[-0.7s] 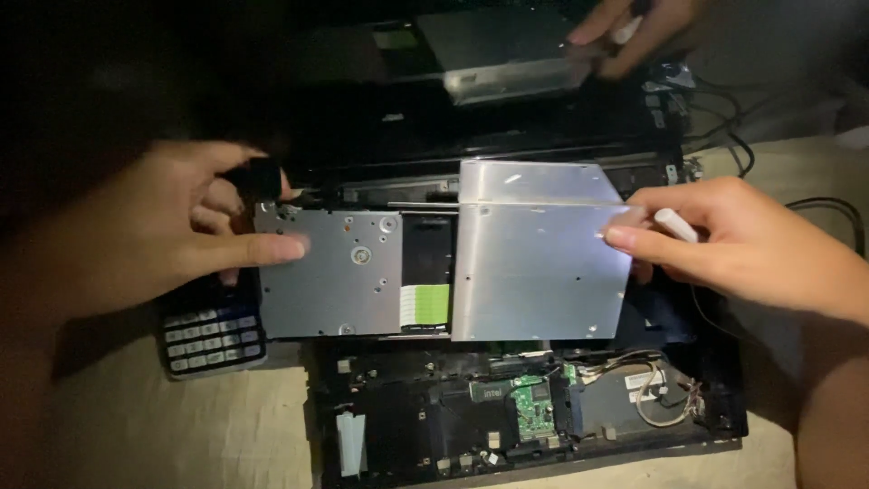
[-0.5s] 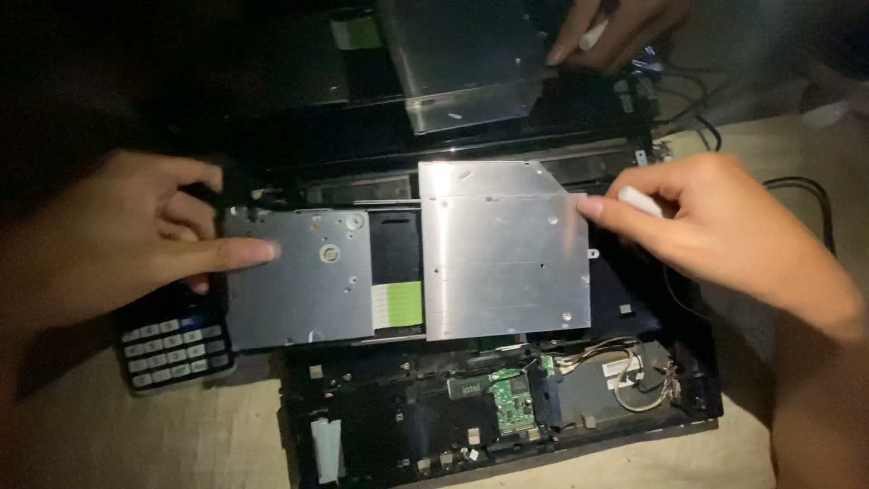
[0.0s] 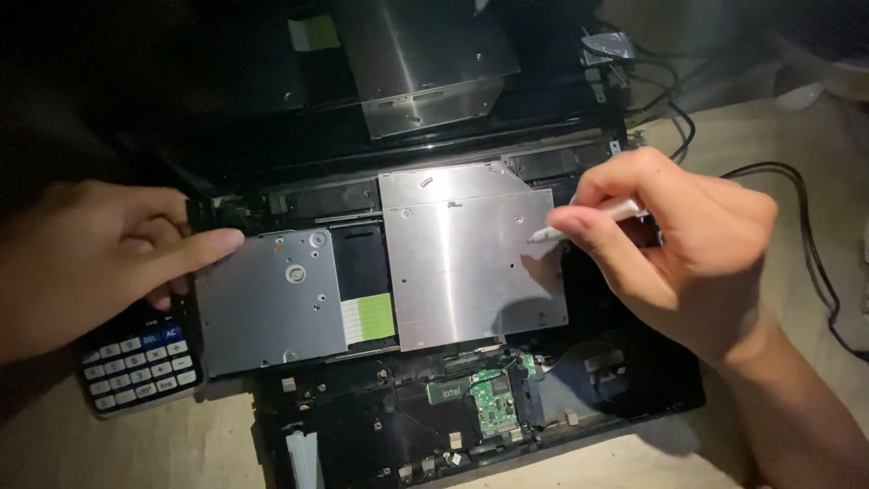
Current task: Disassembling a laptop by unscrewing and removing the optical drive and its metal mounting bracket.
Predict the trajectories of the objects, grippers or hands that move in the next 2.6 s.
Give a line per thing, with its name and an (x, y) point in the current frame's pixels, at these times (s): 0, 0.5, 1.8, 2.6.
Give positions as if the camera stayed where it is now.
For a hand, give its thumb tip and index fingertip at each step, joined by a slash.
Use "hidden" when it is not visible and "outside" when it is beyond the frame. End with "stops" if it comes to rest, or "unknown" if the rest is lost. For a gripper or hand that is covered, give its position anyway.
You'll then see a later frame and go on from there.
small white screwdriver: (597, 219) (576, 210) (566, 209) (555, 215)
left hand: (234, 242)/(193, 281) (226, 241)/(181, 274) (217, 223)/(183, 274) (221, 232)/(195, 274)
right hand: (558, 199)/(585, 214) (521, 209)/(566, 207) (531, 208)/(532, 181) (548, 205)/(533, 186)

